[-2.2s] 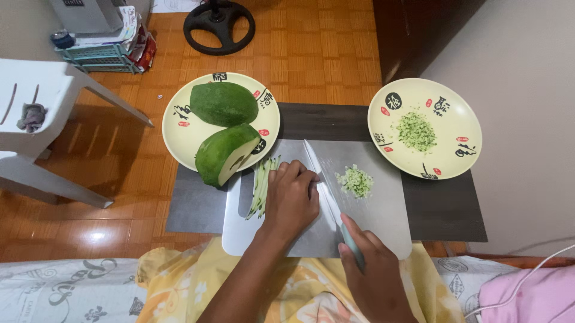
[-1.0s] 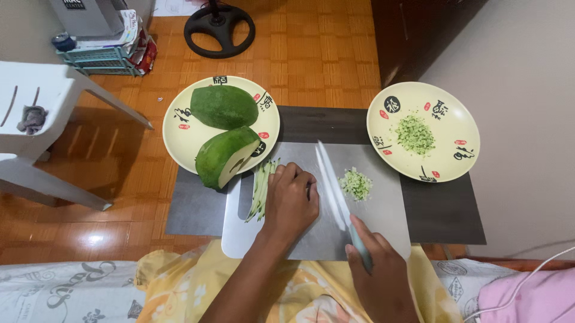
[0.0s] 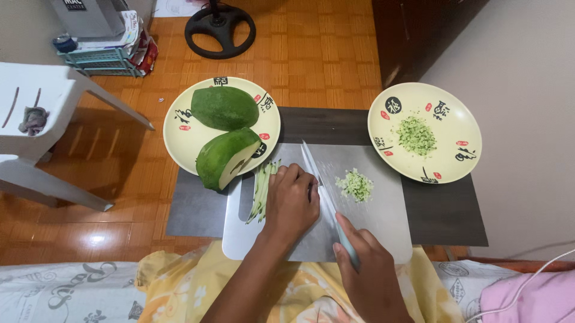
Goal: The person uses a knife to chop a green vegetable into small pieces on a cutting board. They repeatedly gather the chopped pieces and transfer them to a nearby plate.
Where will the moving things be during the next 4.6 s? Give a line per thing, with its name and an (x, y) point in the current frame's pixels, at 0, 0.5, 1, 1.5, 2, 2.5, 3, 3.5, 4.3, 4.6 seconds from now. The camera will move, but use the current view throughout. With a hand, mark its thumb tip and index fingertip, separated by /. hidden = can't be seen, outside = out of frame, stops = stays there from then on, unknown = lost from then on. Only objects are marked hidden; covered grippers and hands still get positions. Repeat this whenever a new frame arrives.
right hand: (338, 248)/(338, 210) (339, 256)/(341, 219) (342, 258)/(344, 220) (338, 251)/(340, 215) (342, 257)/(345, 220) (338, 254)/(340, 218) (342, 256)/(344, 220) (338, 253)/(341, 217) (338, 255)/(340, 219) (335, 254)/(336, 221)

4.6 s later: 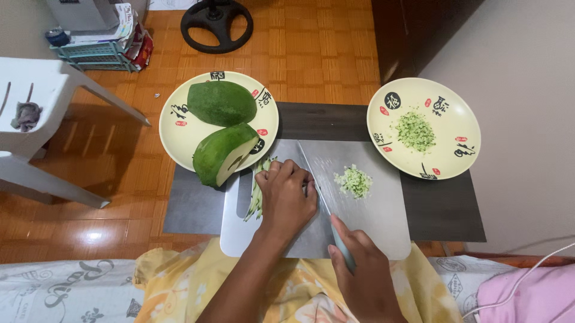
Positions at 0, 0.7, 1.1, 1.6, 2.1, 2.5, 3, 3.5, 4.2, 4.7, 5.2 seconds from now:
knife with light blue handle: (328, 209) (331, 209) (342, 208) (337, 209) (335, 207) (336, 205) (336, 207) (336, 204) (334, 204) stops
right hand: (333, 250)/(334, 216) (336, 249)/(341, 216) (344, 248)/(350, 214) (340, 249)/(345, 216) (340, 248)/(345, 215) (341, 243)/(344, 208) (342, 247)/(344, 213) (340, 244)/(344, 211) (338, 245)/(341, 209) (338, 249)/(341, 216) (338, 248)/(340, 216)

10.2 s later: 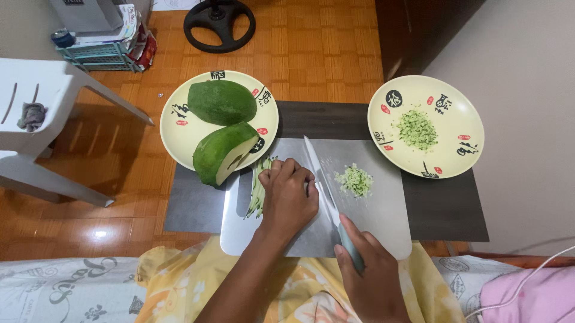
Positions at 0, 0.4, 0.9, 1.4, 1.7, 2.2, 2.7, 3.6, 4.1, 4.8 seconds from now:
knife with light blue handle: (334, 207) (334, 209) (334, 210) (335, 210) (332, 209) (335, 210) (335, 211) (358, 207) (366, 204) (372, 204)
left hand: (311, 187)/(311, 182) (312, 185)/(312, 181) (312, 186)/(312, 181) (313, 186)/(313, 181) (312, 187)/(313, 181) (313, 187)/(312, 182) (314, 187)/(313, 183) (312, 183)/(323, 177) (327, 194)/(347, 171) (336, 198)/(362, 177)
right hand: (338, 248)/(343, 215) (339, 250)/(343, 218) (340, 253)/(345, 217) (341, 251)/(345, 217) (338, 251)/(341, 216) (339, 252)/(344, 216) (340, 252)/(344, 220) (362, 247)/(368, 214) (374, 255)/(374, 223) (382, 255)/(378, 216)

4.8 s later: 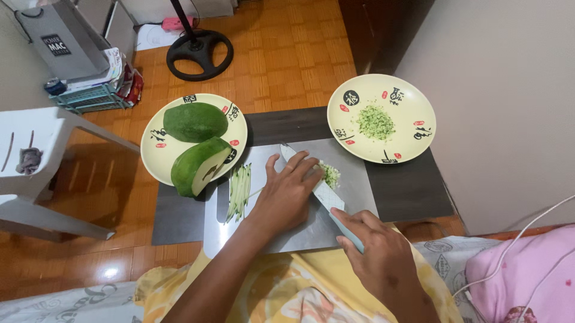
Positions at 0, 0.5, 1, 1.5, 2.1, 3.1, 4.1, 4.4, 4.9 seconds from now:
knife with light blue handle: (326, 196) (328, 196) (330, 195) (332, 193) (348, 191) (312, 203) (329, 199) (330, 201) (347, 194)
left hand: (298, 196)/(319, 173) (294, 200)/(319, 181) (295, 190)/(318, 173) (293, 192)/(310, 149) (321, 213)/(318, 166) (283, 176)/(282, 170) (292, 187)/(309, 166) (307, 197)/(326, 179) (294, 183)/(295, 174)
right hand: (340, 241)/(333, 207) (339, 240)/(333, 207) (341, 239)/(334, 205) (344, 231)/(348, 204) (358, 216)/(359, 198) (322, 239)/(325, 215) (343, 245)/(338, 216) (343, 244)/(342, 214) (354, 234)/(360, 208)

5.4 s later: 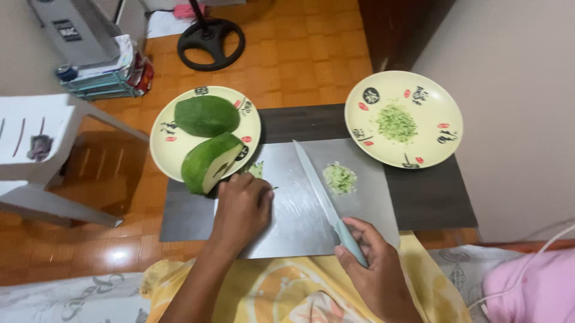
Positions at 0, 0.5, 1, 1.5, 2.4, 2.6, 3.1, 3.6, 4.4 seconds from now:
knife with light blue handle: (330, 208) (320, 211) (326, 213) (327, 214) (315, 218) (316, 217) (316, 217) (317, 216) (314, 211)
thin green vegetable strip: (274, 188) (275, 190) (258, 176) (273, 193) stops
left hand: (269, 193)/(268, 192) (279, 193)/(281, 190) (277, 184)/(277, 179) (283, 196)/(284, 196) (290, 197)/(290, 194) stops
right hand: (339, 250)/(345, 225) (326, 253)/(333, 224) (337, 258)/(341, 230) (339, 256)/(345, 224) (326, 257)/(324, 220) (328, 257)/(328, 222) (326, 256)/(325, 219) (328, 256)/(327, 220) (324, 249)/(324, 216)

